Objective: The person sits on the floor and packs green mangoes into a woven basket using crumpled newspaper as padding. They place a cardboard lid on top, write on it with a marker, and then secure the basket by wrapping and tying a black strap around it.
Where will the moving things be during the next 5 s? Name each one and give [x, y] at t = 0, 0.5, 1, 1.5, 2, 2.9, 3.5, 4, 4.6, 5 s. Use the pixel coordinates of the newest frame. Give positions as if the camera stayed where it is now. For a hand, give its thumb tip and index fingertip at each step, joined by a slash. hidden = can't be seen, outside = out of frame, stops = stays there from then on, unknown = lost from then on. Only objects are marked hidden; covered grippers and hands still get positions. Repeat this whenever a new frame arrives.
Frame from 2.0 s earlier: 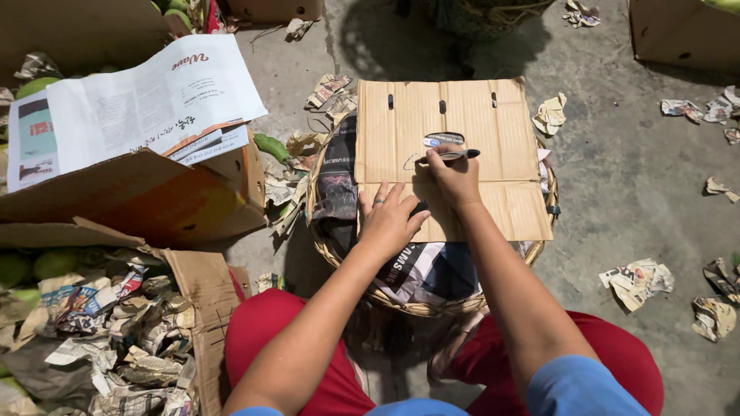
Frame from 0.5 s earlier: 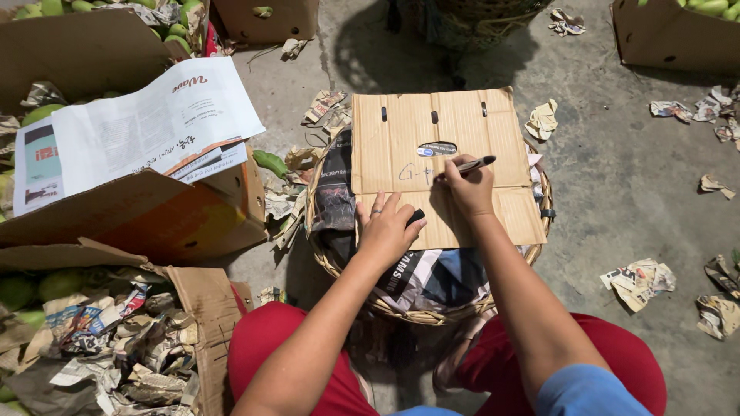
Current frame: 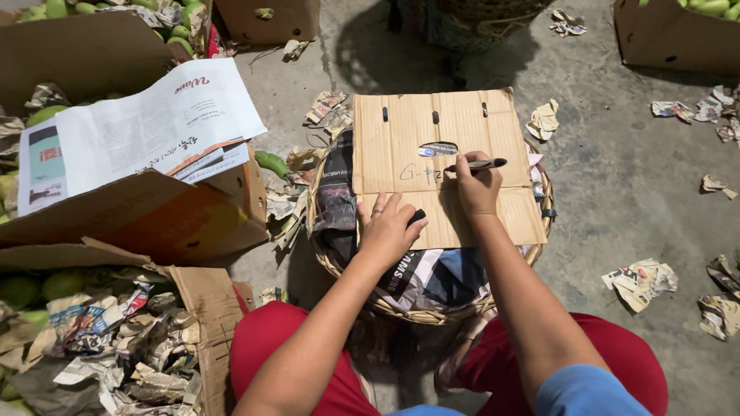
black marker: [479, 165] [476, 171] [456, 175] [437, 182] [311, 163] [293, 272] stops
flat cardboard lid: [444, 169] [444, 169] [444, 169] [444, 169] [444, 169] [444, 169] [458, 159] [451, 179] stops
black plastic strap: hidden hidden hidden hidden hidden hidden hidden hidden [387, 316] [406, 304]
left hand: [424, 225]/[411, 215] [425, 215]/[412, 208] [421, 212]/[413, 202] [400, 203]/[397, 187] [269, 182]/[258, 174] [332, 181]/[332, 176] [354, 263]/[340, 259] [353, 279]/[358, 279] [351, 263]/[365, 257] [395, 293]/[389, 267]
right hand: [460, 157]/[460, 162] [464, 159]/[454, 179] [440, 167]/[431, 188] [411, 177]/[384, 181] [294, 173]/[296, 175] [337, 266]/[328, 262] [418, 239]/[409, 224] [407, 240]/[393, 215] [390, 285]/[377, 284] [409, 284]/[401, 282]

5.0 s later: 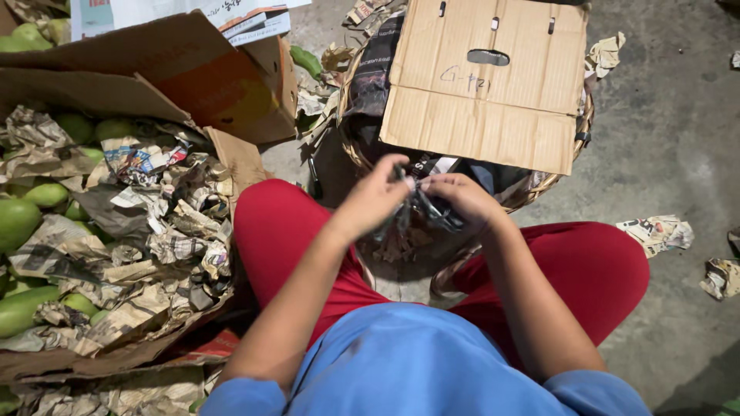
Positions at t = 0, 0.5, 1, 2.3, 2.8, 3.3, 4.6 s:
black plastic strap: [419, 202] [420, 191] [419, 185] [422, 184] [421, 187] [419, 200] [405, 208]
left hand: [411, 184]/[408, 163] [417, 195]/[401, 177] [398, 175]/[393, 178] [412, 181]/[399, 175] [411, 179]/[401, 177] [413, 183]/[409, 185] [406, 179]/[404, 177]
right hand: [425, 187]/[416, 186] [425, 187]/[423, 180] [427, 193]/[432, 170] [439, 184]/[428, 163] [433, 189]/[424, 174] [424, 189]/[421, 174] [430, 195]/[428, 193]

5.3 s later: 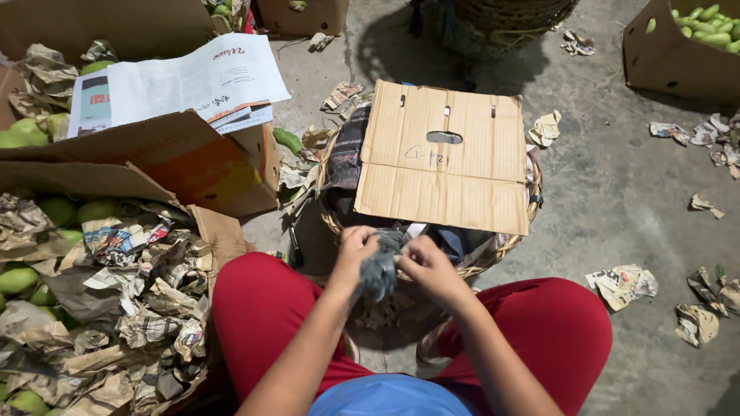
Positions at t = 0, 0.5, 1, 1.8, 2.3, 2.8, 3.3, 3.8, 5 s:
black plastic strap: [379, 263] [413, 218] [418, 235] [403, 244] [420, 242] [367, 202] [425, 272] [420, 235] [453, 171]
left hand: [379, 236]/[382, 238] [399, 245]/[386, 214] [390, 254]/[398, 239] [382, 238]/[400, 223] [393, 253]/[406, 256] [351, 227]/[341, 203] [391, 289]/[413, 264] [428, 205]/[427, 141] [442, 73]/[442, 69]
right hand: [400, 258]/[403, 261] [432, 217]/[422, 224] [448, 213]/[446, 221] [419, 236]/[425, 227] [454, 211]/[455, 222] [517, 197]/[520, 215] [672, 102]/[653, 110] [455, 171]/[455, 136] [464, 84]/[464, 81]

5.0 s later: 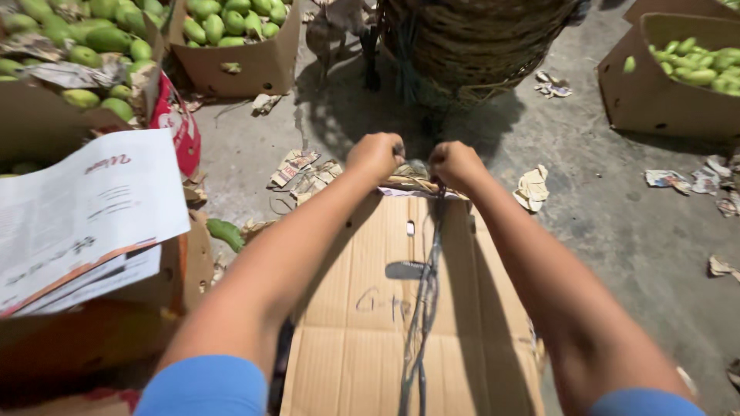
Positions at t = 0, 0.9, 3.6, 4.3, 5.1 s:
black plastic strap: [425, 283] [432, 282] [386, 244] outside [324, 269]
left hand: [400, 161]/[400, 155] [395, 182]/[389, 185] [340, 173]/[351, 191] [383, 211]/[415, 231] [315, 174]/[331, 196]
right hand: [431, 169]/[431, 163] [414, 186]/[416, 178] unknown

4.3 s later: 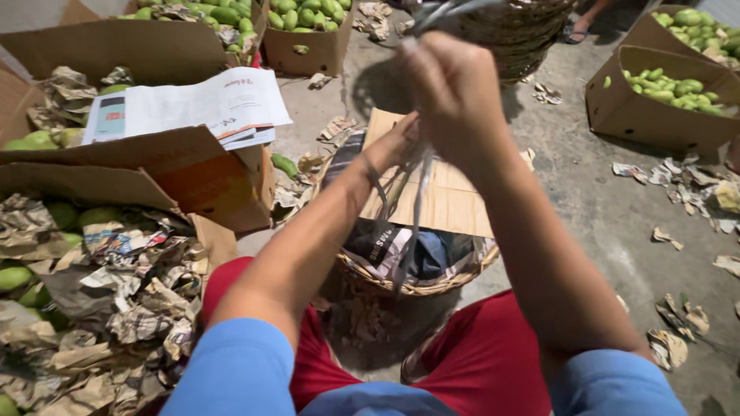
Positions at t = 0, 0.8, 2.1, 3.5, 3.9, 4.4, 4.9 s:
black plastic strap: [416, 162] [380, 142] [376, 180] [369, 168] [377, 216] [343, 220] [427, 176]
left hand: [426, 89]/[441, 107] [382, 83]/[387, 103] [407, 132]/[408, 150] [405, 156]/[403, 181] [424, 185]/[416, 203] [337, 164]/[329, 174] [371, 176]/[362, 181]
right hand: [417, 51]/[420, 83] [427, 90]/[427, 105] [420, 209]/[427, 200] [414, 132]/[413, 124] [468, 198]/[462, 218] [446, 259]/[454, 271] [429, 284]/[438, 288]

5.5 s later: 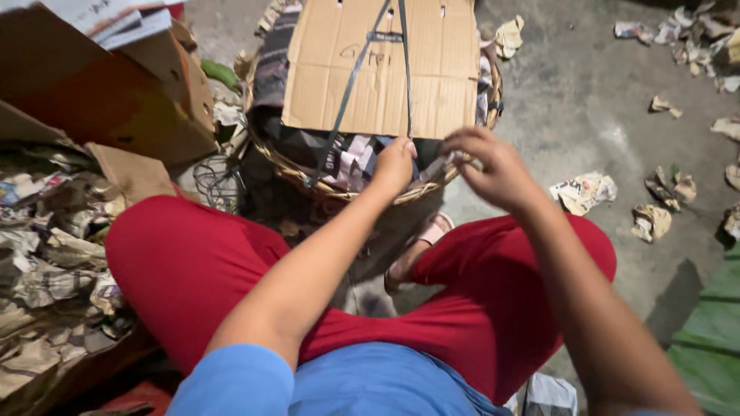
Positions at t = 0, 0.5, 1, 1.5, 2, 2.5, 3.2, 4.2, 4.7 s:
black plastic strap: [387, 81] [398, 103] [406, 113] [409, 114] [398, 113] [392, 87] [424, 95] [409, 92] [420, 93]
left hand: [408, 145]/[413, 150] [409, 198]/[411, 198] [402, 192]/[398, 190] [403, 197]/[404, 197] [405, 207]/[408, 194] [408, 202]/[408, 196] [413, 197]/[414, 188] [411, 199]/[404, 191] [400, 194]/[406, 183]
right hand: [452, 165]/[441, 158] [442, 187]/[420, 178] [443, 208]/[422, 187] [433, 202]/[424, 200] [424, 209]/[419, 203] [428, 185]/[423, 182] [435, 181]/[434, 171] [410, 209]/[406, 207] [423, 204]/[419, 205]

